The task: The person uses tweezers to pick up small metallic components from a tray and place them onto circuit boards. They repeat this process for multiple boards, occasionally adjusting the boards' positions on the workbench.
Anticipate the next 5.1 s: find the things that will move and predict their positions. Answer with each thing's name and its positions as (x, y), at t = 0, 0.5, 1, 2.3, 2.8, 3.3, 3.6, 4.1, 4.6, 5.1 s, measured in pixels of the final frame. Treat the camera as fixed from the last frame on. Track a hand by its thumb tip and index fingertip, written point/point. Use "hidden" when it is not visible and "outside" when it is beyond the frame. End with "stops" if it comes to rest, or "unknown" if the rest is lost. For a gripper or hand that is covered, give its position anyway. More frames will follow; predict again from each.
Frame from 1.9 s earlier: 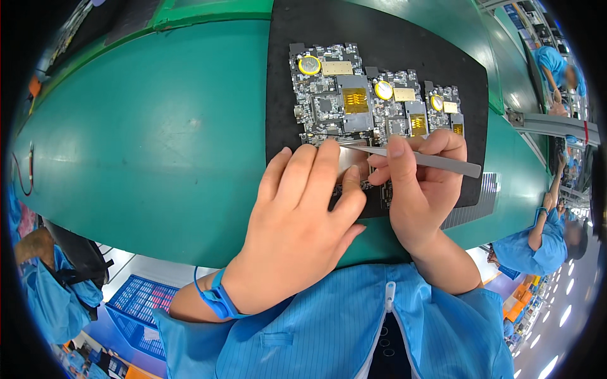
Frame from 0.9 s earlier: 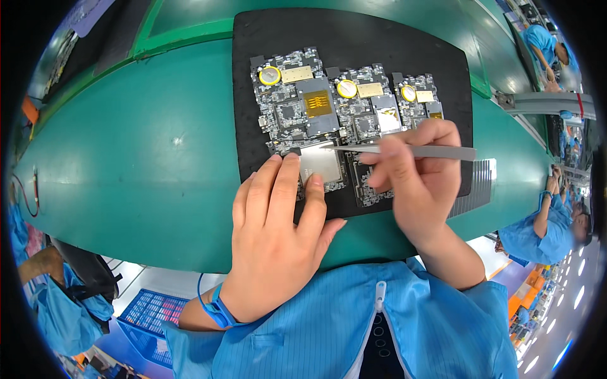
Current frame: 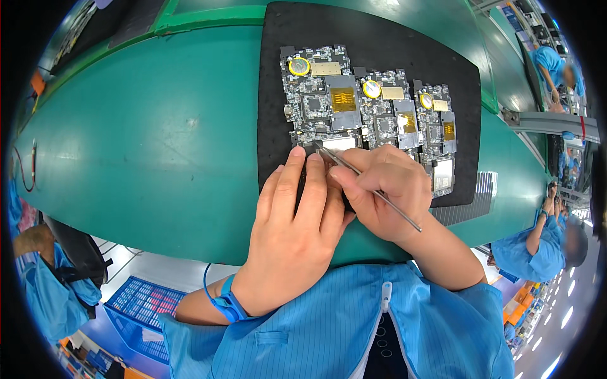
metal tweezers: (370, 188) (372, 197) (438, 149) (496, 150) (519, 201) (554, 209) (515, 186) (502, 175) (504, 173) (502, 118)
black tray with three circuit boards: (370, 109) (370, 109) (370, 109) (391, 131) (483, 193) (527, 199) (527, 199) (527, 199) (527, 199) hidden
clear sheet of black adhesive strips: (472, 201) (472, 201) (472, 201) (472, 201) (472, 201) (461, 176) (469, 171) (452, 163) (445, 159) (454, 164)
left hand: (339, 213)/(328, 177) (334, 215)/(330, 178) (368, 214)/(371, 167) (234, 159)/(237, 138) (471, 214)/(464, 207) (432, 233)/(457, 200) (471, 212)/(486, 184) (469, 202)/(484, 179) (469, 202)/(485, 179) (450, 189)/(453, 167)
right hand: (335, 172)/(356, 171) (339, 180)/(364, 176) (428, 135)/(439, 139) (487, 155)/(475, 150) (512, 205)/(511, 201) (551, 205)/(548, 200) (524, 181)/(508, 179) (502, 165)/(495, 168) (509, 168)/(502, 165) (512, 124)/(506, 114)

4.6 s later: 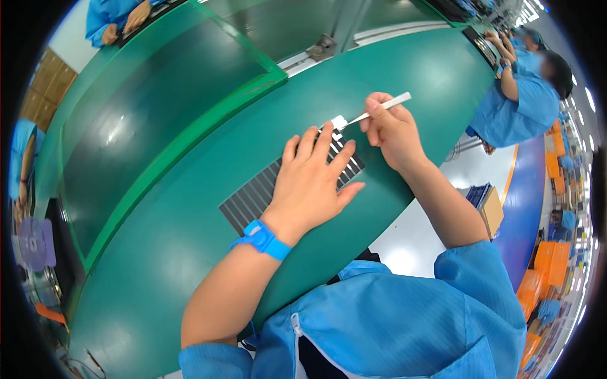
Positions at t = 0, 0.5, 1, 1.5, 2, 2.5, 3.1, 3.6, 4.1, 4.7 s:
metal tweezers: (376, 110) (327, 61) (331, 60) (326, 63) (313, 74) (317, 75) (318, 77) (328, 71) (316, 75) (304, 91)
left hand: (358, 185)/(354, 146) (298, 217)/(284, 194) (229, 206)/(226, 203) (239, 210)/(236, 203) (241, 216)/(240, 211) (239, 218)/(239, 206) (228, 211)/(217, 180) (231, 215)/(223, 185) (227, 215)/(205, 181) (224, 212)/(204, 178)
right hand: (374, 100)/(367, 105) (340, 53)/(326, 52) (339, 59)/(332, 68) (334, 61)/(326, 67) (321, 64)/(311, 67) (326, 58)/(313, 67) (325, 60)/(314, 68) (336, 57)/(323, 61) (324, 55)/(318, 63) (308, 69)/(308, 80)

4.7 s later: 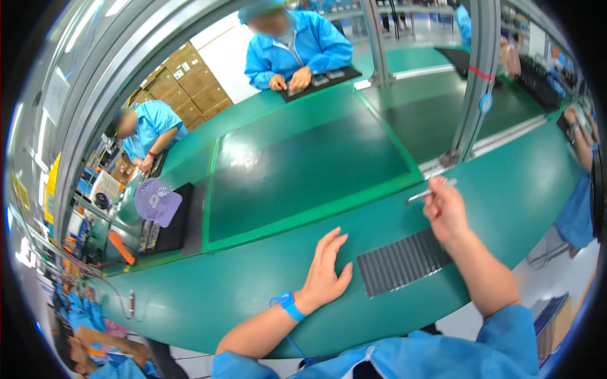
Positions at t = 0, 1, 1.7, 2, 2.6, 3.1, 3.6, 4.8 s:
metal tweezers: (431, 191) (441, 181) (449, 170) (449, 170) (450, 172) (452, 171) (449, 174) (443, 184)
left hand: (348, 264)/(346, 235) (376, 301)/(385, 280) (378, 307)/(383, 283) stops
right hand: (436, 175)/(435, 184) (447, 167)/(443, 178) (463, 162)/(458, 172) (460, 165)/(458, 176) (458, 166)/(456, 177) (461, 164)/(459, 174) (458, 166)/(457, 177) (447, 176)/(446, 177)

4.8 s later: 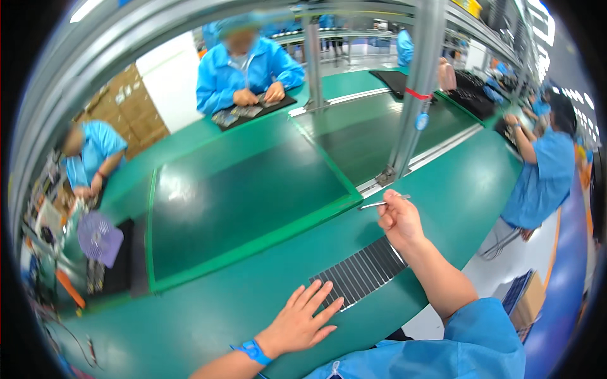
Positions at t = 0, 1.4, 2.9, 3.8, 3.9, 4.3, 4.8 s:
metal tweezers: (384, 203) (389, 200) (394, 195) stops
left hand: (333, 329)/(341, 301) (327, 320)/(338, 299) (328, 320)/(342, 300) (327, 319)/(339, 300) (328, 320)/(335, 305) (329, 320)/(330, 308) (291, 293)/(288, 273)
right hand: (388, 195)/(387, 196) (391, 190)/(390, 194) (395, 188)/(394, 188) (393, 188)/(393, 194) (393, 188)/(392, 193) (394, 187)/(394, 195) (398, 186)/(397, 191)

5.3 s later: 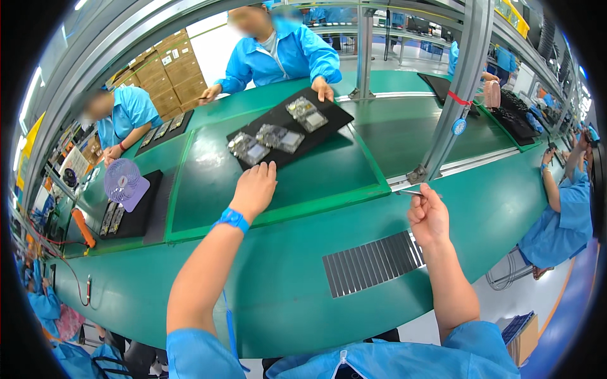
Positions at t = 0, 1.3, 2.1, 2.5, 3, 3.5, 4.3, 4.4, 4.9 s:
metal tweezers: (418, 193) (366, 236) (365, 258) (365, 258) (365, 258) (362, 269) (359, 274) (359, 277) (375, 270)
black tray with three circuit boards: (287, 133) (296, 269) stops
small black adhesive pad: hidden (339, 256) (327, 272) stops
left hand: (273, 184)/(271, 170) (320, 327)/(321, 305) (336, 309)/(333, 287) (336, 308)/(333, 286) (332, 301)/(333, 289) (334, 312)/(333, 288) (331, 307)/(331, 289) (330, 308)/(331, 289) (330, 312)/(333, 289)
right hand: (426, 185)/(423, 188) (366, 227)/(368, 228) (359, 254)/(369, 251) (359, 254)/(368, 250) (357, 255)/(367, 253) (352, 269)/(361, 265) (343, 274)/(355, 269) (341, 277)/(353, 272) (369, 268)/(379, 261)

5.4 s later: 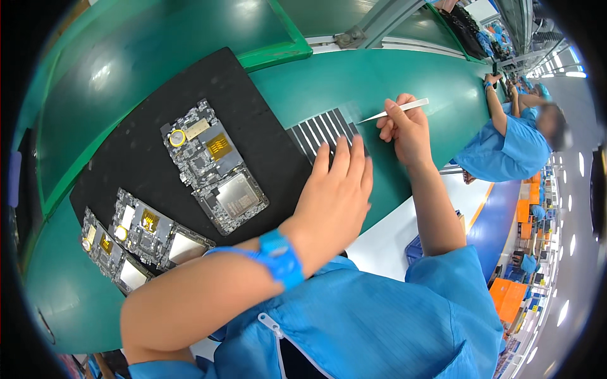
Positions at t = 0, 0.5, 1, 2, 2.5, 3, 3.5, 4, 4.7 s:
metal tweezers: (394, 111) (392, 114) (296, 148) (197, 216) (203, 226) (210, 239) (389, 105) (391, 115) (397, 114)
small black adhesive pad: hidden (353, 126) (257, 177) (183, 249) (179, 244) (175, 239) stops
left hand: (360, 202)/(363, 160) (371, 187)/(366, 144) (279, 280)/(251, 240) (230, 278)/(208, 260) (220, 277)/(203, 262) (226, 283)/(207, 262) (294, 270)/(286, 232) (368, 178)/(359, 140) (373, 177)/(361, 139)
right hand: (390, 101)/(394, 106) (387, 103)/(393, 107) (297, 129)/(301, 134) (183, 216)/(197, 199) (190, 227)/(203, 213) (198, 246)/(206, 235) (386, 94)/(387, 99) (386, 106)/(392, 110) (390, 106)/(396, 110)

